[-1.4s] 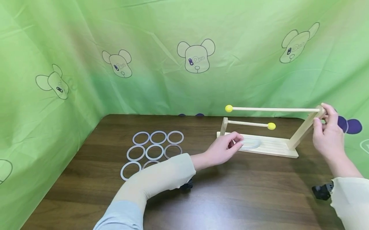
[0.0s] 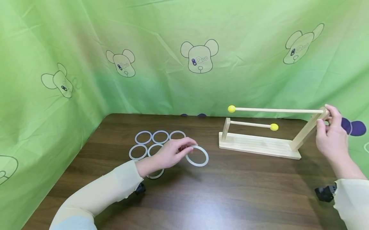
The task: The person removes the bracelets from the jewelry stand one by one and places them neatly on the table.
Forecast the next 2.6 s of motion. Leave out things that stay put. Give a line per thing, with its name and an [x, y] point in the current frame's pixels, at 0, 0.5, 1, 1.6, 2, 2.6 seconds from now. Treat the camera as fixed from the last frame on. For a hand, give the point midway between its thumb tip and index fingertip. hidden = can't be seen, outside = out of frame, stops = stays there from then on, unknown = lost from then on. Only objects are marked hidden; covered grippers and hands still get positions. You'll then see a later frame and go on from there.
pale translucent bracelet: [197, 156] [183, 161] [177, 165] [175, 172] [175, 173] [174, 169]
left hand: [204, 147] [192, 153] [188, 156] [186, 163] [185, 165] [184, 161]

